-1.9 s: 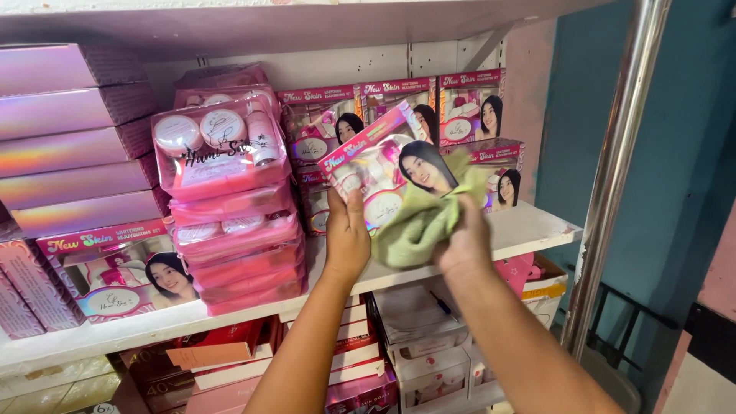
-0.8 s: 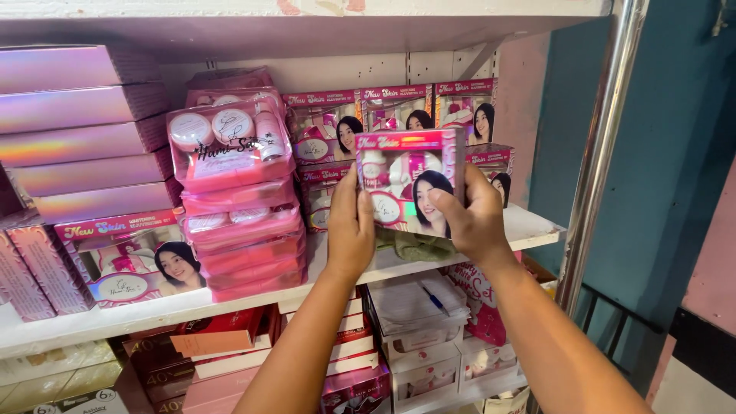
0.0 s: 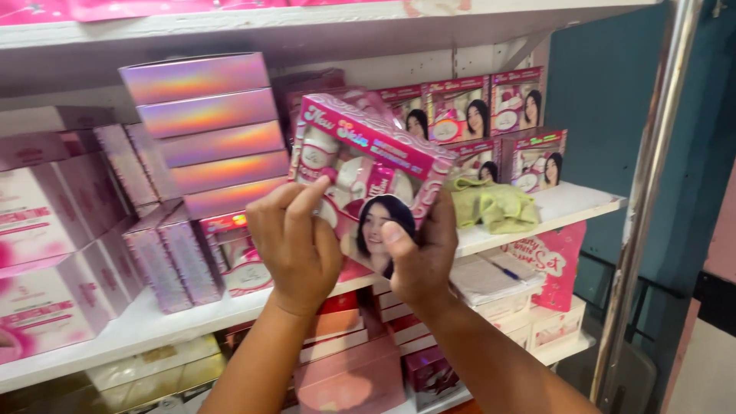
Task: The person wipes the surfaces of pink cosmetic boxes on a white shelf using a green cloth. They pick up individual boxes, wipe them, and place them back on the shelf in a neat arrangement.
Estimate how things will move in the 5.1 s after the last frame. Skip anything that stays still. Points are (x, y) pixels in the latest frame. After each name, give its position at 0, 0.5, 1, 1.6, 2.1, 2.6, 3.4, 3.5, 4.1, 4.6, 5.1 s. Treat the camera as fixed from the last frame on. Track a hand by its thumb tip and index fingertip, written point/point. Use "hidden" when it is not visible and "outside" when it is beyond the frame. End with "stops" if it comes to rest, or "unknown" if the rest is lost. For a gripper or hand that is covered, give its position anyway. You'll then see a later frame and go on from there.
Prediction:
pink New Skin box: (368, 184) (202, 196) (99, 216) (112, 259) (90, 252) (94, 258) (98, 262) (98, 262) (98, 262) hidden hidden
left hand: (314, 211)/(321, 178) (135, 224)/(124, 192) (40, 248)/(30, 218) (47, 255)/(46, 223) (81, 264)/(66, 224) (73, 284)/(55, 234) (120, 294)/(100, 245) (141, 281)/(119, 232) (353, 195)/(348, 139) (479, 180)/(473, 137) (488, 164)/(461, 132)
right hand: (394, 225)/(409, 180) (192, 244)/(223, 203) (55, 259)/(88, 222) (80, 295)/(101, 248) (60, 308)/(44, 252) (83, 306)/(84, 246) (133, 298)/(125, 253) (157, 284)/(139, 240) (369, 191)/(376, 144) (491, 173)/(504, 129) (497, 166)/(496, 129)

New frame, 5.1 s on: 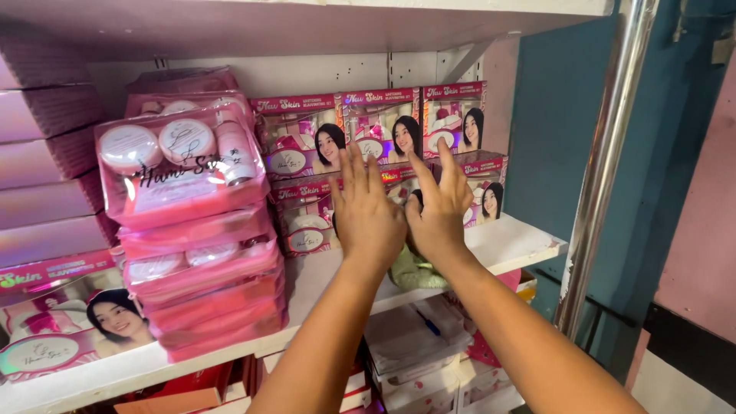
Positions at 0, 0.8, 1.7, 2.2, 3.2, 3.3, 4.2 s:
green cloth: (414, 270) (414, 270) (414, 270) (414, 268) (432, 285) (472, 252) (425, 245)
pink New Skin box: (481, 187) (466, 191) (469, 191) (391, 162) (361, 192) (367, 210) (377, 227)
left hand: (402, 197)/(368, 155) (451, 233)/(422, 180) (456, 206)/(434, 185) (362, 195)/(358, 199) (327, 204)/(325, 217) (337, 217)/(333, 232) (379, 254)/(359, 223)
right hand: (415, 199)/(412, 153) (462, 202)/(481, 183) (502, 192)/(503, 188) (423, 233)/(411, 224) (425, 269)/(433, 244) (463, 239)/(471, 222) (398, 281)/(407, 231)

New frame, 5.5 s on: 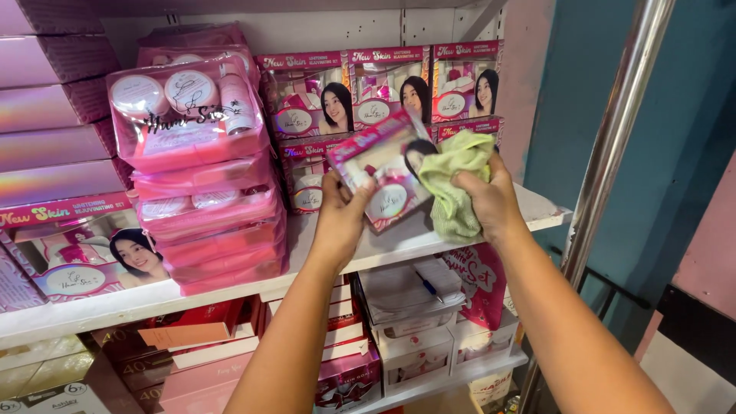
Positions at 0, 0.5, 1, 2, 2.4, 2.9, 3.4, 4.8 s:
green cloth: (455, 184) (434, 213) (431, 215) (480, 192) (496, 184) stops
pink New Skin box: (385, 170) (392, 162) (384, 159) (427, 181) (418, 158) (311, 101) (160, 92) outside
left hand: (368, 182)/(356, 171) (346, 174)/(373, 178) (342, 175)/(351, 175) (384, 182)/(377, 163) (376, 176)/(383, 113) (251, 140)/(238, 64) (107, 136)/(51, 43) outside
right hand: (456, 177)/(459, 152) (448, 191)/(429, 177) (451, 185)/(430, 182) (468, 175)/(454, 158) (462, 167)/(447, 142) (337, 130)/(343, 121) (193, 112)/(199, 100) outside

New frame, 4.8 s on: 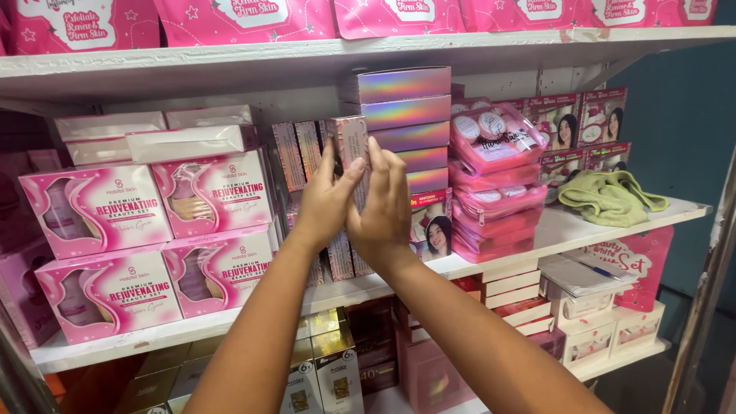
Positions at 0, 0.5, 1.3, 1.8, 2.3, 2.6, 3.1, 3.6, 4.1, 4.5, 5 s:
left hand: (358, 161)/(330, 136) (349, 178)/(329, 155) (354, 184)/(335, 156) (406, 180)/(389, 138) (513, 156)/(527, 115) (598, 158)/(613, 114) (577, 172)/(569, 136) (573, 142)/(562, 110) (559, 142)/(548, 116) (559, 153)/(551, 121) (558, 157)/(545, 128)
right hand: (346, 185)/(375, 138) (346, 230)/(357, 186) (347, 235)/(361, 191) (392, 230)/(411, 190) (516, 177)/(541, 136) (590, 156)/(611, 123) (610, 168)/(624, 133) (585, 144)/(590, 117) (558, 134)/(568, 102) (560, 134)/(577, 98) (567, 131)/(585, 96)

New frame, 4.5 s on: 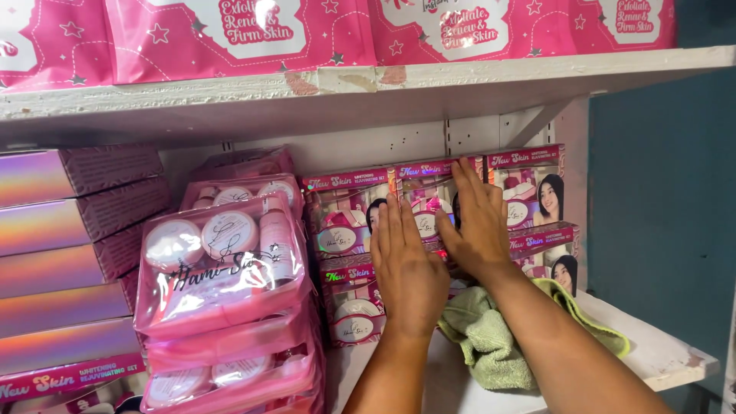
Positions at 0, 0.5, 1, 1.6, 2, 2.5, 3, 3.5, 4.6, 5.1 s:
green cloth: (506, 336) (506, 336) (506, 336) (506, 336) (506, 336) (506, 336) (512, 340) (553, 335) (448, 378) (541, 350)
pink New Skin box: (437, 199) (437, 199) (445, 201) (442, 212) (466, 219) (474, 226) (445, 263) (436, 297) (411, 323) (452, 325)
left hand: (424, 252)/(402, 203) (427, 257)/(402, 211) (422, 255)/(400, 208) (436, 250)/(391, 203) (439, 241)/(413, 207) (439, 237)/(409, 219) (422, 280)/(392, 265) (408, 315)/(388, 303) (448, 355)/(413, 297) (417, 342)/(419, 323)
right hand: (440, 216)/(458, 162) (446, 213)/(467, 159) (417, 203)/(430, 151) (445, 200)/(450, 176) (495, 180)/(486, 183) (534, 199)/(548, 185) (449, 346)/(469, 294) (545, 324)/(582, 296) (451, 338)/(458, 266) (542, 314)/(521, 293)

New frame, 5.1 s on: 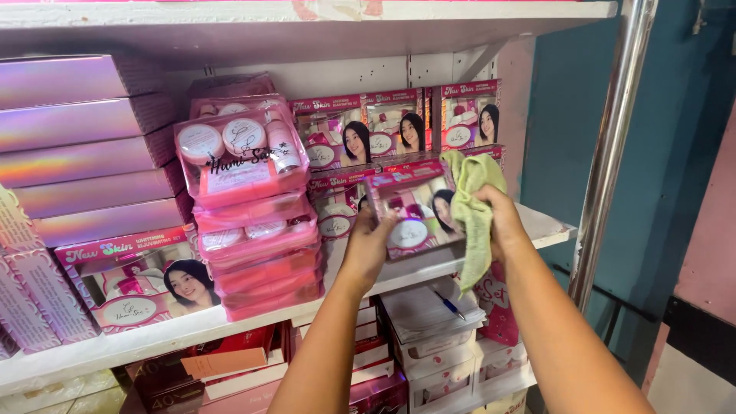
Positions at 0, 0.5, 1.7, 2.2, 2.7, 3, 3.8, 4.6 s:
green cloth: (474, 207) (464, 209) (468, 188) (431, 236) stops
pink New Skin box: (416, 207) (405, 191) (397, 188) (426, 199) (473, 162) (453, 152) (219, 143) outside
left hand: (393, 212)/(393, 205) (362, 203)/(387, 220) (355, 204)/(386, 217) (378, 203)/(399, 218) (435, 195)/(437, 150) (414, 193)/(413, 139) (176, 221)/(148, 152) outside
right hand: (477, 193)/(465, 184) (467, 194)/(449, 191) (464, 192)/(501, 160) (466, 174)/(449, 183) (501, 174)/(497, 160) (472, 186)/(487, 163) (270, 215)/(328, 134) outside

